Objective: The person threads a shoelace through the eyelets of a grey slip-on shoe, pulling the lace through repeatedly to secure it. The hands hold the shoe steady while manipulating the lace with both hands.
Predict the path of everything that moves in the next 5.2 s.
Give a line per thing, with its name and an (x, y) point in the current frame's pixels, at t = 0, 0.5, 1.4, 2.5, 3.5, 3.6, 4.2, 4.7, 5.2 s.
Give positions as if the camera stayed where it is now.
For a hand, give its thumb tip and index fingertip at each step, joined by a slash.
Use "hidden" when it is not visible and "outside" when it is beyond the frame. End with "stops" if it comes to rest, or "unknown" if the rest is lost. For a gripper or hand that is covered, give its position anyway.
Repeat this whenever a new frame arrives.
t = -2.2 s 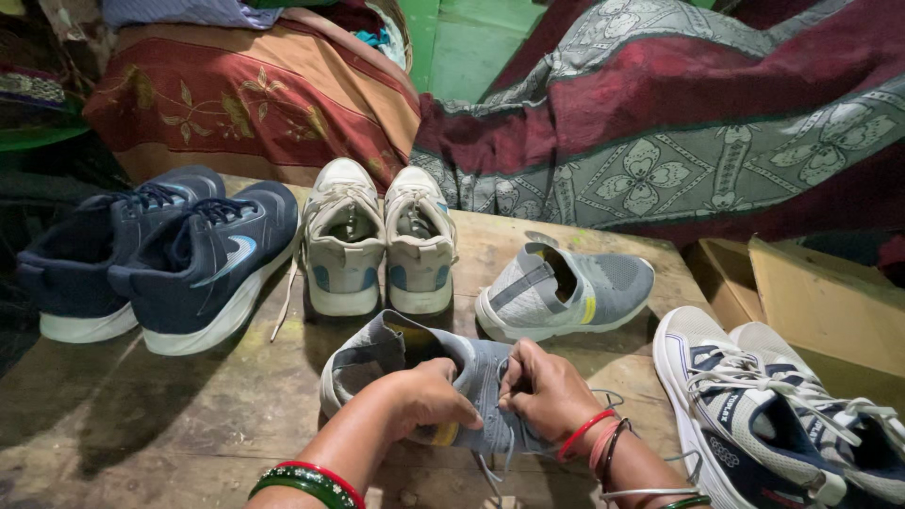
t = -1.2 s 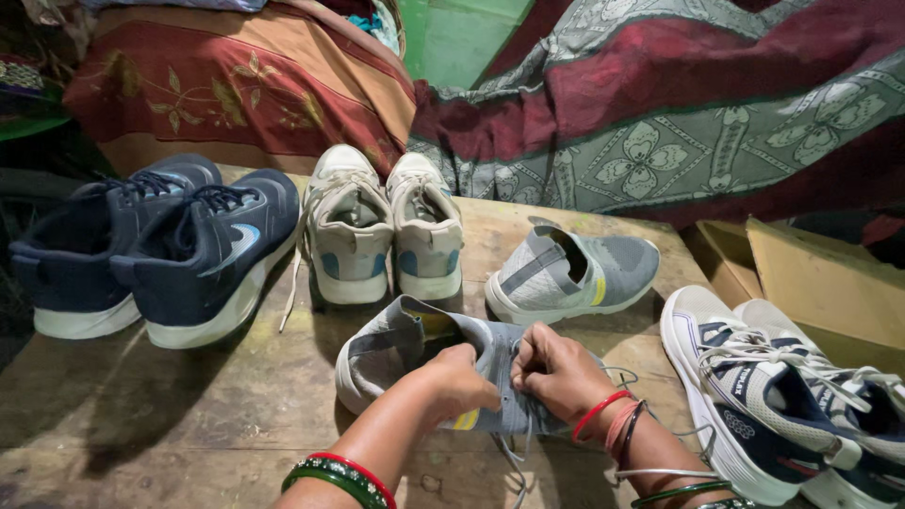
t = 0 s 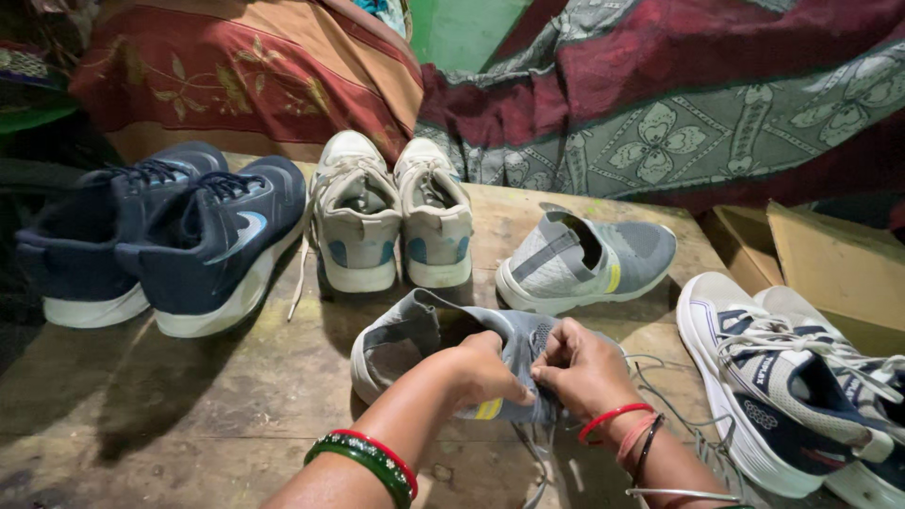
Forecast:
grey shoelace: (540, 433) (531, 426) (529, 424) (534, 425) (525, 431) (526, 430) (537, 414) stops
left hand: (525, 400)/(500, 355) (519, 396)/(500, 364) (514, 397)/(489, 353) (514, 395)/(490, 366) (517, 376)/(491, 359) (517, 376)/(494, 357) (518, 380)/(497, 355) (509, 396)/(491, 352) (511, 394)/(487, 364)
right hand: (538, 371)/(554, 358) (541, 373)/(551, 363) (533, 367)/(548, 353) (543, 370)/(545, 361) (530, 399)/(540, 361) (530, 393)/(540, 360) (547, 371)/(536, 360) (538, 378)/(532, 369) (532, 376)/(525, 369)

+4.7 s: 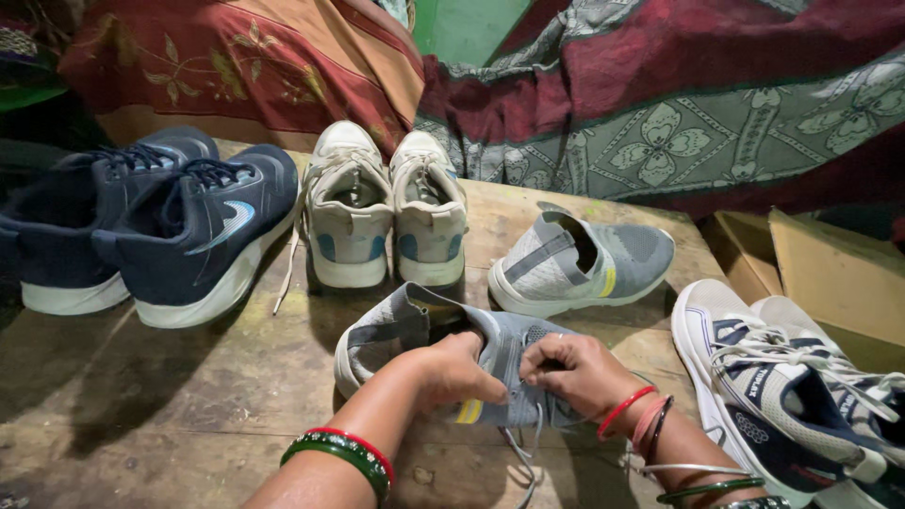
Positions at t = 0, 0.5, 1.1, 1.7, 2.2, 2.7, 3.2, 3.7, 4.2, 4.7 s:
grey shoelace: (532, 427) (529, 421) (527, 435) (527, 439) (530, 444) (527, 442) (521, 437) (520, 436) (514, 435) (521, 441)
left hand: (503, 401)/(487, 355) (505, 399)/(482, 367) (510, 395)/(483, 361) (514, 406)/(491, 369) (512, 400)/(487, 369) (515, 384)/(500, 360) (514, 378)/(489, 358) (504, 386)/(479, 354) (510, 382)/(482, 359) (506, 414)/(477, 369)

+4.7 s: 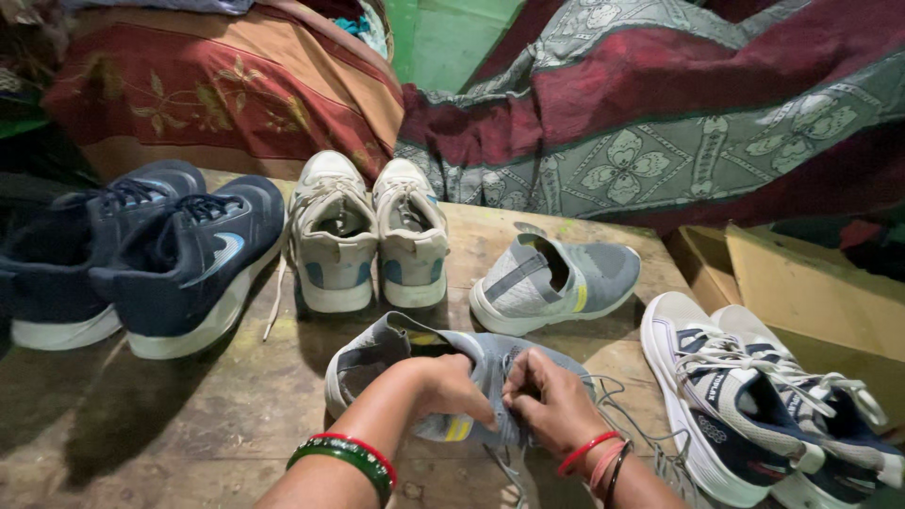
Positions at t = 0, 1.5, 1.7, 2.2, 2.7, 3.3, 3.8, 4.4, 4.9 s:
left hand: (490, 427)/(461, 385) (493, 416)/(469, 389) (489, 413)/(479, 394) (489, 413)/(482, 398) (494, 422)/(473, 394) (495, 420)/(466, 394) (493, 413)/(486, 392) (495, 415)/(487, 399) (491, 404)/(483, 394)
right hand: (515, 401)/(519, 387) (507, 390)/(510, 371) (505, 388)/(510, 369) (506, 390)/(506, 374) (502, 389)/(511, 367) (501, 395)/(505, 373) (500, 388)/(514, 374) (511, 392)/(516, 376) (517, 403)/(517, 393)

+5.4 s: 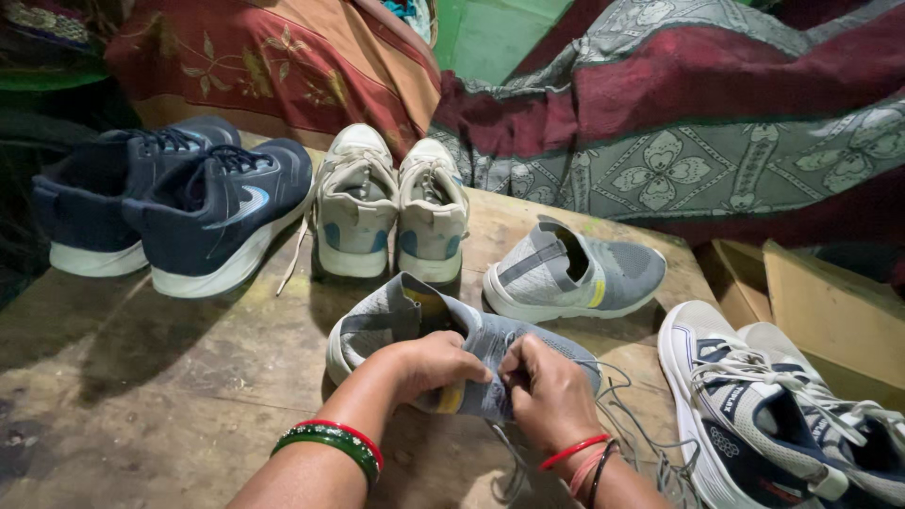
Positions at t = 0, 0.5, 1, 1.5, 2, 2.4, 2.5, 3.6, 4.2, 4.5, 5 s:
grey shoelace: (501, 430) (498, 430) (495, 429) (499, 433) (502, 439) (523, 422) (523, 421) (512, 425) (504, 423) stops
left hand: (488, 378)/(481, 375) (482, 388)/(479, 382) (481, 384)/(462, 381) (488, 387)/(472, 390) (494, 400)/(469, 381) (489, 388)/(484, 379) (487, 386)/(477, 373) (487, 378)/(457, 343) (491, 389)/(436, 363) (473, 375)/(436, 333) (481, 385)/(461, 355)
right hand: (515, 377)/(516, 365) (513, 374)/(512, 366) (522, 380)/(513, 365) (516, 370)/(520, 363) (509, 377)/(523, 373) (530, 370)/(528, 363) (529, 374)/(526, 368) (517, 369)/(506, 360) (501, 366)/(506, 351) stops

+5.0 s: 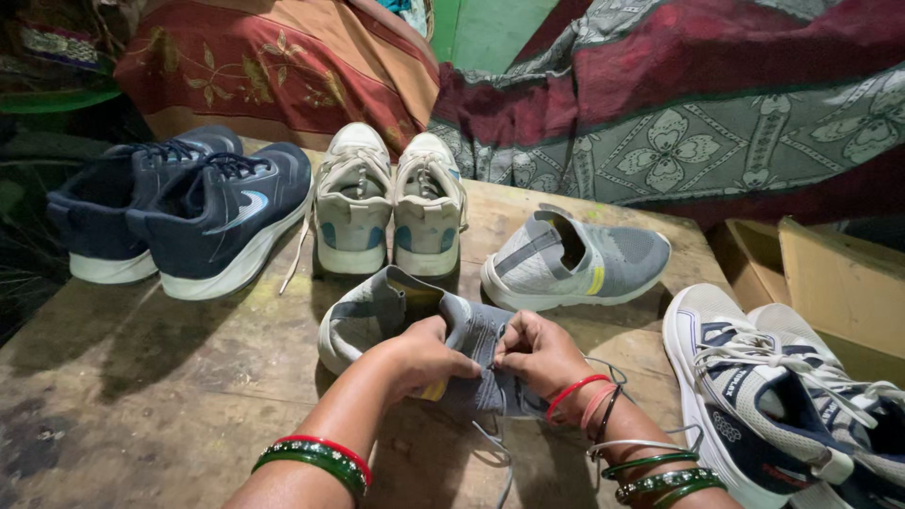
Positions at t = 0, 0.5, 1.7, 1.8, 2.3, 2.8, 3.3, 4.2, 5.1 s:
grey shoelace: (502, 416) (503, 413) (496, 418) (495, 418) (491, 415) (498, 423) (481, 422) (495, 421) (489, 418)
right hand: (498, 361)/(507, 344) (497, 362)/(506, 344) (494, 355)/(501, 344) (497, 351)/(502, 342) (493, 360)/(505, 347) (492, 357)/(506, 346) (480, 355)/(482, 338) (498, 367)/(487, 356) (489, 362)/(486, 355)

